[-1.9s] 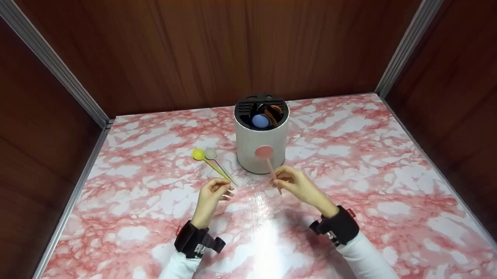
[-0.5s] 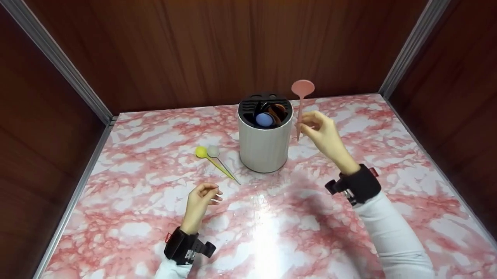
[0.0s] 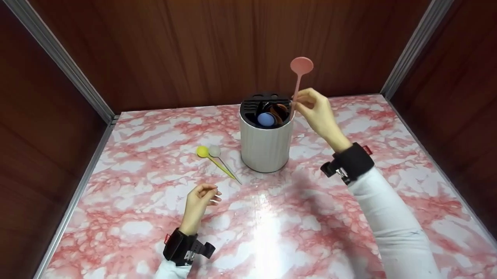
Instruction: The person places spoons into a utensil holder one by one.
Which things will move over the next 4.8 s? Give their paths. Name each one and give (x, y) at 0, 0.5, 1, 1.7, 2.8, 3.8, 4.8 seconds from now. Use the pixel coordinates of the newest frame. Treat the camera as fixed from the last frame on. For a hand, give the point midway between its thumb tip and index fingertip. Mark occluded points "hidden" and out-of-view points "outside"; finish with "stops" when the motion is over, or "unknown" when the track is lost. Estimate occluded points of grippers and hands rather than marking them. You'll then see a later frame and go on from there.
pink plastic spoon: (298, 81) (291, 83) (287, 100) (286, 112) stops
left hand: (221, 185) (219, 187) (220, 186) (219, 181) (222, 172) (220, 163) (219, 163)
right hand: (298, 100) (291, 98) (293, 105) (300, 121) (302, 169) (318, 190) (325, 194)

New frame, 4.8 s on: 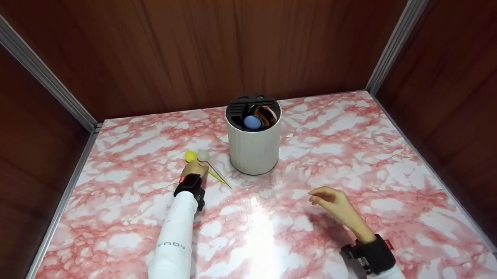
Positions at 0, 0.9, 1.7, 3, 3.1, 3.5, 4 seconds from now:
yellow plastic spoon: (200, 164) (190, 169) (192, 163) (221, 172) (222, 172) (232, 176) (243, 179)
left hand: (208, 168) (199, 167) (201, 167) (229, 174) (231, 174) (241, 177) (252, 180)
right hand: (315, 194) (315, 194) (312, 195) (304, 196) (302, 196) (290, 196) (269, 195)

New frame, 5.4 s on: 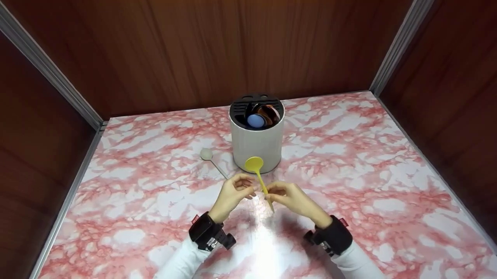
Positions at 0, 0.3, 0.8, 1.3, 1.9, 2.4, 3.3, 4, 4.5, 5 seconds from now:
yellow plastic spoon: (259, 177) (280, 157) (293, 131) (294, 113) (293, 75) (282, 81) (275, 105) stops
left hand: (259, 182) (253, 183) (253, 186) (249, 188) (247, 190) (246, 190) (243, 190) (240, 188) (238, 186) (236, 179)
right hand: (270, 192) (286, 173) (297, 148) (298, 128) (293, 96) (283, 98) (288, 109) (290, 130) (287, 151) (293, 169)

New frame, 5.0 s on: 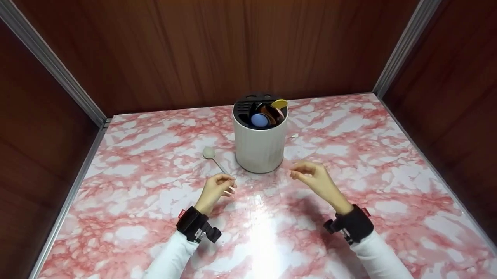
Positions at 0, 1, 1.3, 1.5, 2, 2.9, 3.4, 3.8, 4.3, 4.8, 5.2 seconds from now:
off-white plastic spoon: (217, 164) (217, 164) (217, 164) (217, 164) (217, 163) (215, 162) (218, 162) (222, 164) (226, 166) (237, 169) (243, 175)
left hand: (238, 178) (222, 158) (221, 158) (219, 159) (221, 163) (222, 163) (225, 164) (228, 165) (233, 166) (244, 171) (249, 176)
right hand: (295, 169) (298, 183) (299, 185) (299, 185) (300, 187) (302, 187) (301, 188) (300, 188) (300, 188) (296, 188) (288, 190)

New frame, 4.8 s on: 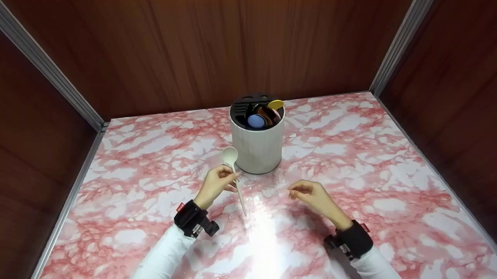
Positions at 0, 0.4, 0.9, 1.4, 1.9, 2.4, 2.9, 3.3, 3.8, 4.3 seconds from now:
off-white plastic spoon: (234, 170) (240, 176) (249, 181) (253, 184) (255, 184) (266, 173) (274, 157) (283, 139) (296, 115) (296, 92)
left hand: (241, 173) (247, 177) (257, 181) (260, 184) (262, 184) (253, 184) (248, 188) (246, 190) (247, 194) (247, 195)
right hand: (294, 188) (286, 190) (273, 196) (266, 199) (265, 198) (275, 188) (282, 172) (289, 154) (298, 133) (298, 110)

